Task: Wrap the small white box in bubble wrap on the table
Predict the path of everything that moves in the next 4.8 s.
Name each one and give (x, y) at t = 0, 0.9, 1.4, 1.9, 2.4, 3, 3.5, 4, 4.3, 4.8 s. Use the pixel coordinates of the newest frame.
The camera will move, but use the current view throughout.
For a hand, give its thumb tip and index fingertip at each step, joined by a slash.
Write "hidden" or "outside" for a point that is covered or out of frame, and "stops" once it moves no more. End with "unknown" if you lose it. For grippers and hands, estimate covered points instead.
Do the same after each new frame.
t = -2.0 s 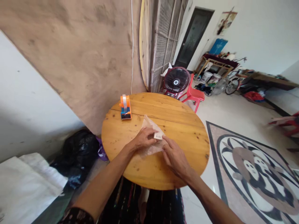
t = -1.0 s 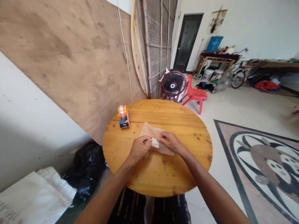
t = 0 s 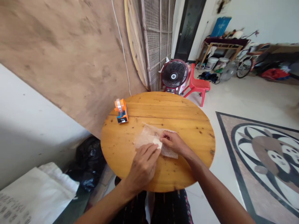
sheet of bubble wrap: (155, 141) (155, 139) (153, 139) (154, 140) (157, 140) (160, 141) (160, 140) (160, 141) (162, 142) (162, 143)
left hand: (153, 158)/(162, 151) (153, 148)/(158, 147) (149, 145)/(140, 138) (151, 144)/(145, 145) (152, 140)/(151, 142) (151, 150)/(160, 151) (153, 149)/(161, 147) (156, 149)/(160, 152) stops
right hand: (161, 139)/(162, 142) (160, 143)/(157, 144) (157, 145)/(158, 143) (158, 144)/(159, 143) (158, 144)/(160, 144) (160, 145)/(158, 142) (160, 145)/(158, 141) (162, 144)/(160, 141) (173, 143)/(174, 138) (169, 146)/(173, 142)

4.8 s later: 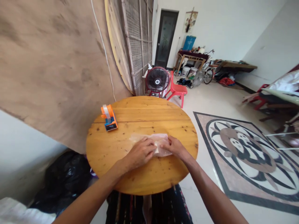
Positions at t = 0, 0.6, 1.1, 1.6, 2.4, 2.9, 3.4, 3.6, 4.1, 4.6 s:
sheet of bubble wrap: (156, 144) (156, 143) (157, 144) (153, 142) (148, 139) (150, 140) (149, 140) (149, 138) (150, 138) (152, 139)
left hand: (153, 150)/(155, 152) (153, 151)/(156, 154) (154, 152)/(158, 152) (152, 151)/(157, 147) (154, 153)/(156, 151) (154, 152)/(156, 153) (154, 145)/(155, 150) (154, 145)/(155, 150) (154, 145)/(154, 150) (152, 145)/(151, 141)
right hand: (161, 145)/(164, 142) (161, 142)/(164, 146) (164, 142)/(166, 146) (157, 142)/(157, 145) (154, 151)/(149, 145) (155, 149)/(146, 136) (156, 133)/(150, 125) (154, 129)/(150, 122) (152, 129)/(152, 129) (152, 127)/(154, 129)

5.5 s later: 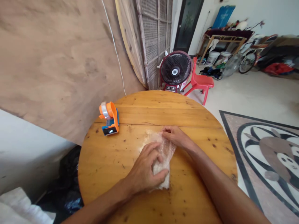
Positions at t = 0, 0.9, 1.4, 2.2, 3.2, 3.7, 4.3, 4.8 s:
sheet of bubble wrap: (163, 156) (164, 158) (163, 159) (160, 161) (160, 165) (160, 164) (161, 162) (161, 161)
left hand: (162, 171)/(161, 164) (164, 173)/(161, 168) (165, 173)/(161, 166) (167, 173)/(161, 167) (167, 173)/(161, 164) (164, 173)/(160, 164) (163, 170)/(164, 156) (165, 171)/(162, 160)
right hand: (162, 134)/(163, 137) (161, 132)/(166, 136) (164, 130)/(167, 132) (161, 136)/(169, 147) (158, 144)/(162, 150) (163, 143)/(160, 144) (164, 148)/(161, 145) (165, 140)/(164, 133)

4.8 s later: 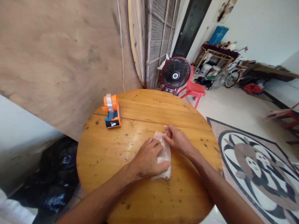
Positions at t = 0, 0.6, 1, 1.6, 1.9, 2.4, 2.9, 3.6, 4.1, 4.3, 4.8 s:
left hand: (167, 163)/(164, 154) (166, 162)/(166, 150) (167, 162)/(165, 159) (170, 164)/(163, 162) (170, 163)/(167, 160) (169, 162)/(168, 163) (170, 162)/(167, 163) (170, 163)/(166, 165) (172, 162)/(170, 162) stops
right hand: (166, 137)/(165, 131) (163, 133)/(165, 135) (165, 131)/(166, 134) (165, 131)/(166, 134) (165, 132)/(166, 134) (166, 130)/(168, 132) (167, 126)/(169, 132) (167, 126)/(168, 132) (167, 125)/(167, 132) (167, 125)/(167, 132) (168, 129)/(164, 130)

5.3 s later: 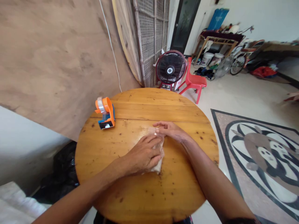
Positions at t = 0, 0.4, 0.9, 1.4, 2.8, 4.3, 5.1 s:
sheet of bubble wrap: (156, 151) (155, 151) (156, 150) (156, 149) (154, 156) (146, 170) (153, 168)
left hand: (160, 157)/(159, 158) (159, 157)/(158, 159) (159, 157)/(159, 158) (159, 157)/(156, 155) (157, 164)/(155, 159) (141, 177)/(146, 161) (144, 172)/(151, 167)
right hand: (156, 132)/(154, 127) (158, 138)/(152, 127) (156, 131)/(152, 129) (155, 129)/(153, 128) (154, 144)/(153, 139) (154, 171)/(147, 163) (162, 190)/(149, 180)

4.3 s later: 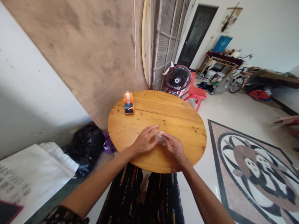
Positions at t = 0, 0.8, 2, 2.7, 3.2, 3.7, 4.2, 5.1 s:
small white box: hidden hidden (163, 138) (163, 138) (163, 149) (161, 145) (163, 145) (163, 138)
sheet of bubble wrap: (159, 138) (164, 137) (163, 137) (163, 137) (163, 146) (162, 142) (163, 142) (164, 137)
left hand: (156, 142)/(161, 132) (158, 139)/(162, 137) (159, 139)/(162, 138) (158, 139)/(161, 139) (164, 145)/(159, 144) (161, 138)/(159, 136) (161, 146)/(165, 141) (161, 137)/(164, 134)
right hand: (165, 138)/(160, 134) (168, 151)/(162, 140) (171, 136)/(167, 135) (167, 144)/(165, 136) (168, 148)/(165, 144) (163, 148)/(164, 142) (165, 143)/(164, 140) (168, 134)/(165, 130)

